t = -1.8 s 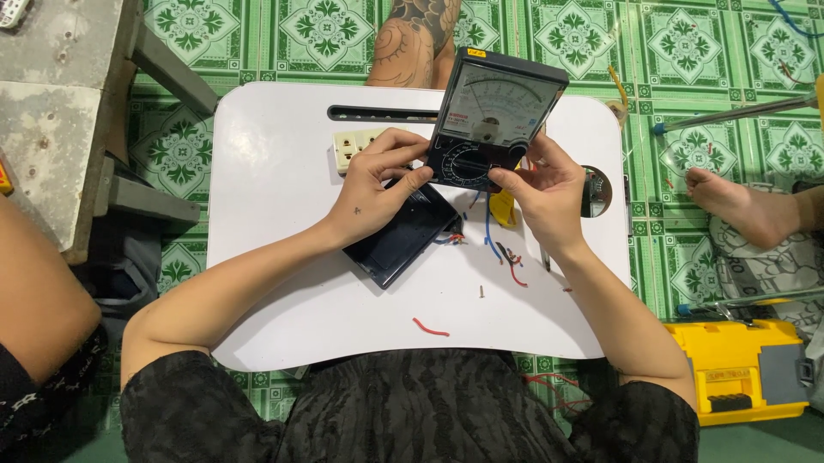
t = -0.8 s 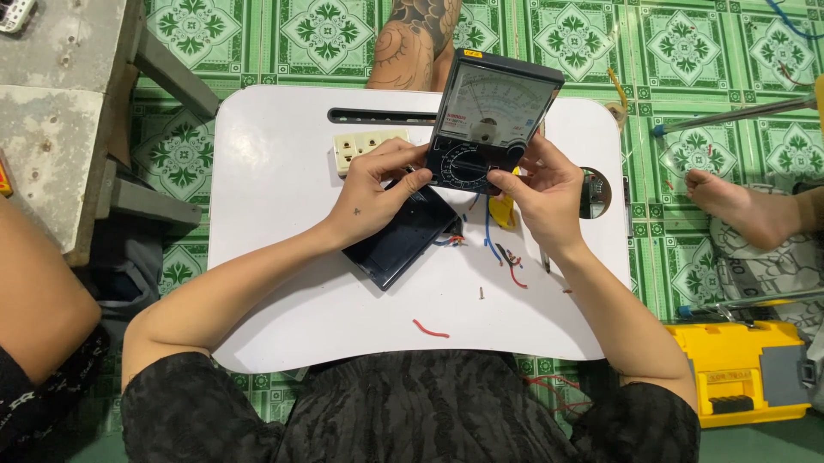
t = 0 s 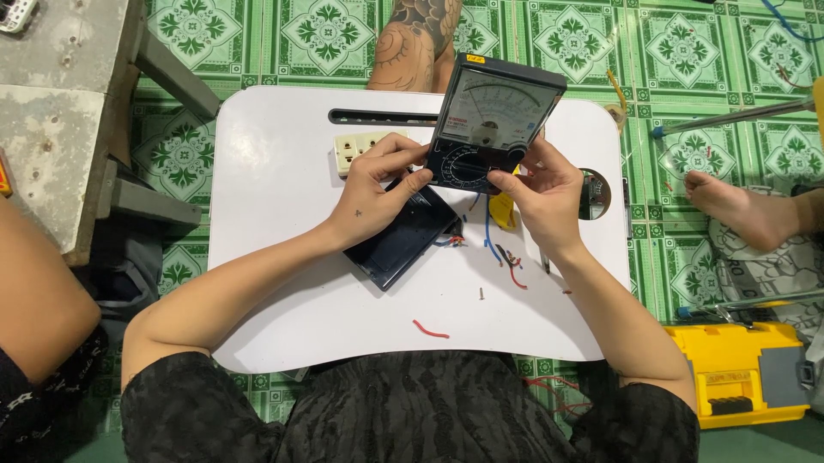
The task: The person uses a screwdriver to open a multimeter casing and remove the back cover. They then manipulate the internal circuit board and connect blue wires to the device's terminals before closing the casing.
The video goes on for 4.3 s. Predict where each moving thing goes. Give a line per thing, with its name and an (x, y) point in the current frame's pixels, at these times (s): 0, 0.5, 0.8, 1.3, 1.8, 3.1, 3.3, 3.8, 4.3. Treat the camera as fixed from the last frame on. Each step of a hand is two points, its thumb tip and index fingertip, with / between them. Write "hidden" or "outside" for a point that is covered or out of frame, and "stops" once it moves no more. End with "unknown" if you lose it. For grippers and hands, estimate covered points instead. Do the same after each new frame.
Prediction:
black analog multimeter: (493, 123) (494, 124) (492, 124) (491, 125) (488, 126) (406, 143) (396, 130) (404, 137) (431, 151)
left hand: (430, 171)/(434, 141) (430, 171)/(434, 139) (431, 170)/(435, 141) (431, 172)/(435, 142) (433, 176)/(438, 149) (358, 178)/(432, 137) (332, 164)/(431, 138) (342, 147)/(440, 136) (393, 149)/(438, 140)
right hand: (493, 175)/(515, 130) (493, 174)/(514, 129) (496, 175)/(516, 132) (496, 176)/(515, 134) (491, 173)/(509, 129) (489, 195)/(478, 186) (478, 205)/(471, 197) (482, 207)/(481, 203) (493, 194)/(492, 198)

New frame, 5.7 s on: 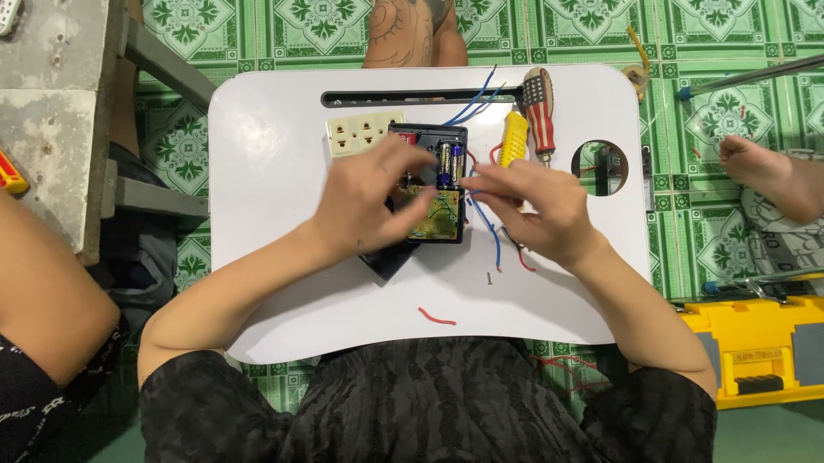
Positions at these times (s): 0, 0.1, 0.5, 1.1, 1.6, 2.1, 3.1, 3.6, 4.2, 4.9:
short blue wire: hidden (466, 202) (455, 210) (456, 196) (457, 203) (454, 203) (457, 210) (475, 233) (470, 202) (466, 204)
left hand: (424, 182)/(431, 152) (447, 215)/(451, 188) (448, 214)/(453, 207) (434, 192)/(436, 193) (437, 198)/(442, 190) (446, 201)/(456, 195) (443, 201)/(454, 202) (454, 225)/(460, 219) (445, 234)/(437, 229) (450, 237)/(439, 237)
right hand: (473, 190)/(468, 171) (472, 199)/(464, 189) (469, 215)/(458, 212) (467, 195)/(467, 193) (467, 202)/(462, 208) (466, 201)/(463, 205) (465, 209)/(461, 223) (486, 232)/(481, 230) (467, 210)/(458, 220) (467, 207)/(464, 221)

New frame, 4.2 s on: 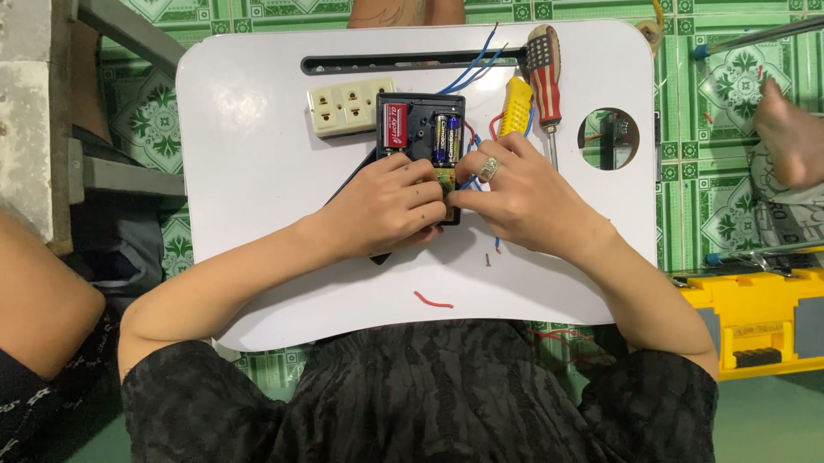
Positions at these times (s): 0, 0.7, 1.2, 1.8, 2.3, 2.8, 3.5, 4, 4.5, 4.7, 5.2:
short blue wire: (469, 184) (466, 187) (540, 143) (473, 220) (484, 256) (472, 260) (438, 260) (423, 257) (431, 260) stops
short blue wire: (498, 242) (498, 242) (498, 242) (498, 242) (498, 242) (498, 242) (498, 242) (498, 242) (498, 242) (498, 242) (484, 187)
left hand: (442, 218)/(433, 213) (447, 222)/(435, 221) (452, 233)/(440, 226) (451, 220)/(434, 215) (451, 218)/(434, 216) (451, 216)/(434, 215) (450, 214)/(434, 211) (451, 215)/(435, 210) (454, 212)/(439, 208) (459, 211)/(445, 208) (449, 215)/(452, 205)
right hand: (465, 191)/(456, 203) (465, 188)/(462, 203) (465, 195)/(467, 206) (470, 219)/(463, 209) (460, 226)/(466, 215) (453, 222)/(463, 216) (466, 219)/(461, 211) (465, 229)/(460, 212) (502, 184)/(502, 177) (525, 168)/(528, 163) (490, 193)/(495, 186)

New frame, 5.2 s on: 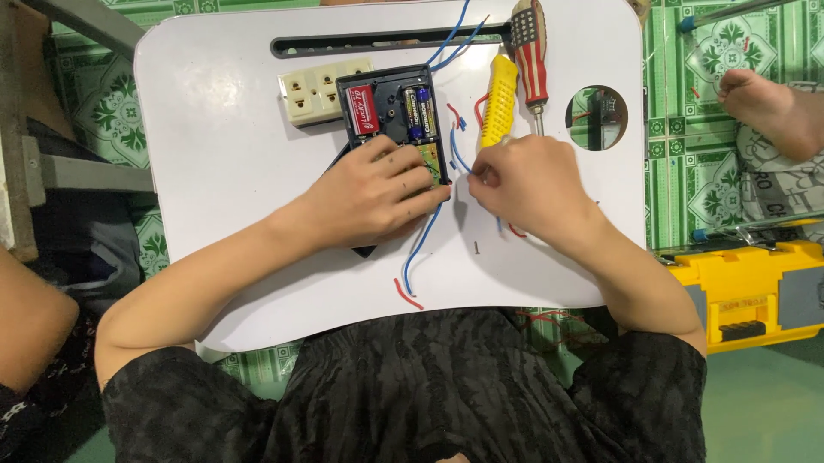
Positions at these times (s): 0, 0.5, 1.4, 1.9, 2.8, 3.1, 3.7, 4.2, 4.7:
short blue wire: (469, 172) (418, 164) (375, 185) (385, 186) (460, 216) (462, 211) (464, 190) (457, 188) (472, 168)
left hand: (434, 204)/(437, 193) (368, 175)/(374, 148) (364, 199)/(362, 194) (379, 209)/(380, 196) (412, 214)/(405, 201) (407, 207)/(408, 179) (402, 184)/(392, 203) (401, 184)/(391, 208) (365, 142)/(375, 115)
right hand: (476, 179)/(481, 171) (458, 150)/(452, 155) (423, 161)/(403, 167) (440, 156)/(419, 165) (477, 197)/(453, 192) (485, 199)/(466, 191) (473, 178)/(460, 167) (453, 185)/(453, 178) (456, 165)/(455, 149)

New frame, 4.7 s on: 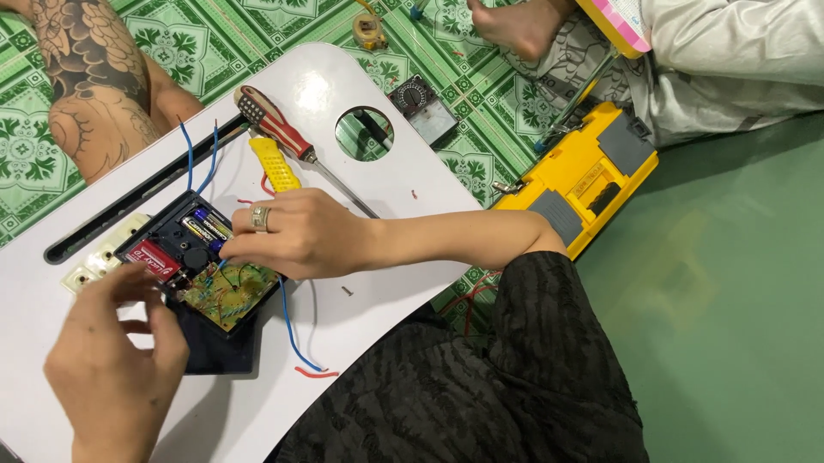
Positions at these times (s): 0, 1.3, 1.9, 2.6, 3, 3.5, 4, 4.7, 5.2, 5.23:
short blue wire: (224, 264) (203, 239) (219, 344) (210, 348) (215, 343) (216, 344) (215, 339) (205, 338) (155, 212) (150, 214)
left hand: (153, 292)/(139, 268) (188, 356)/(176, 345) (199, 345)/(180, 351) (193, 341)/(185, 351) (198, 340)/(187, 349) (195, 342)/(193, 350) (199, 341)/(196, 344) (206, 340)/(196, 336) (208, 337)/(194, 342) (208, 338)/(193, 343)
right hand: (234, 260)/(224, 249) (188, 314)/(194, 325) (235, 347)/(242, 352) (223, 350)/(232, 357) (226, 346)/(235, 352) (231, 345)/(235, 351) (228, 334)/(231, 339) (225, 333)/(220, 343) (171, 302)/(186, 317) (162, 304)/(183, 318)

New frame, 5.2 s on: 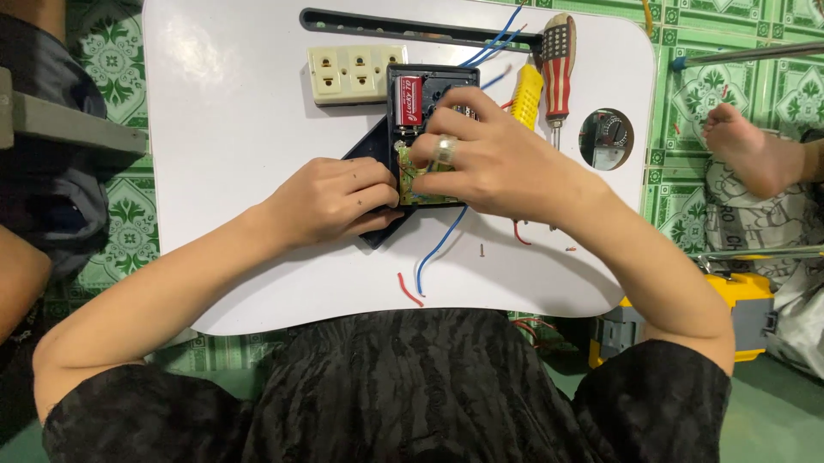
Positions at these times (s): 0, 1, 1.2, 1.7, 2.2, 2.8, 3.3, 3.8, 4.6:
short blue wire: (493, 81) (431, 53) (433, 52) (467, 95) (500, 139) (525, 194) (521, 214) (514, 246) (426, 269)
left hand: (400, 207)/(387, 201) (394, 206)/(396, 205) (394, 205)/(397, 204) (397, 200)/(402, 204) (403, 206)/(377, 215) (407, 213)/(404, 211) (409, 215)/(404, 208) (409, 223)/(408, 206) (417, 197)/(414, 201)
right hand: (420, 157)/(421, 182) (413, 140)/(415, 175) (430, 135)/(417, 174) (402, 149)/(426, 173) (421, 183)/(447, 202) (428, 209)/(428, 211) (422, 216)/(417, 213) (422, 223)/(415, 220) (479, 226)/(445, 208)

